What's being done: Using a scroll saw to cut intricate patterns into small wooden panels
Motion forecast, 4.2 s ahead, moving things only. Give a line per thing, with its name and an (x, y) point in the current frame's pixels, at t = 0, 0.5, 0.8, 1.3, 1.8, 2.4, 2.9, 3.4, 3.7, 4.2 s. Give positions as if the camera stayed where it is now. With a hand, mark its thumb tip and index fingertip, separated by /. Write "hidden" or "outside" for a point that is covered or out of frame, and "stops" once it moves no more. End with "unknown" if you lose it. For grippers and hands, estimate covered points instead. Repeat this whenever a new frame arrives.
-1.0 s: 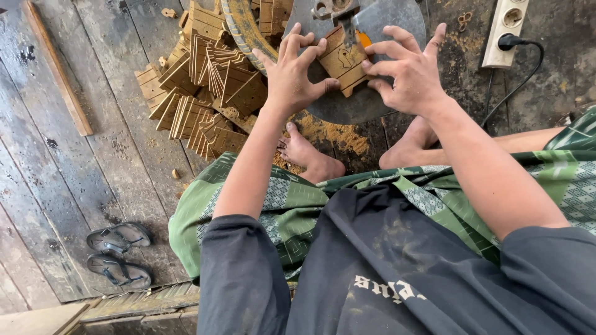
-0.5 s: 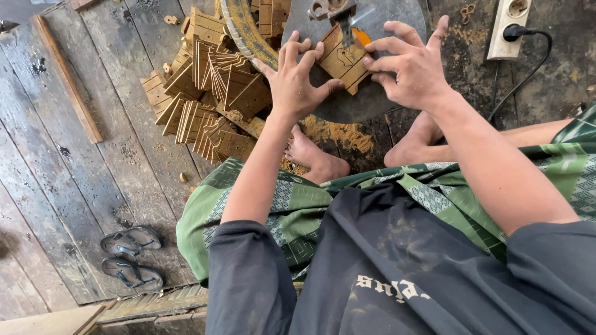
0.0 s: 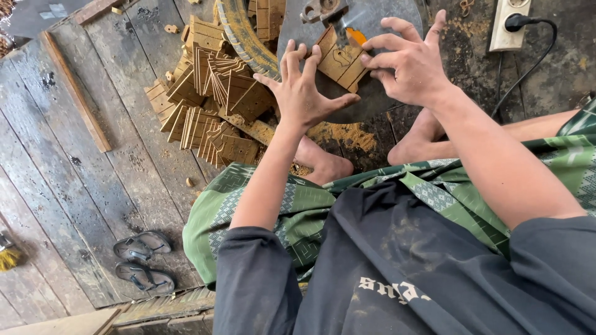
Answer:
left hand: (356, 97)/(318, 49) (357, 92)/(319, 50) (357, 93)/(319, 48) (358, 92)/(318, 49) (354, 92)/(318, 46) (350, 95)/(320, 38) (343, 95)/(323, 33) (332, 91)/(328, 28) (328, 90)/(330, 27) (325, 87)/(334, 24)
right hand: (373, 71)/(366, 69) (374, 72)/(366, 69) (374, 70)/(366, 69) (371, 69)/(366, 68) (371, 72)/(366, 69) (367, 76)/(366, 72) (364, 79)/(368, 76) (358, 85)/(365, 80) (353, 86)/(360, 80) (347, 87)/(356, 80)

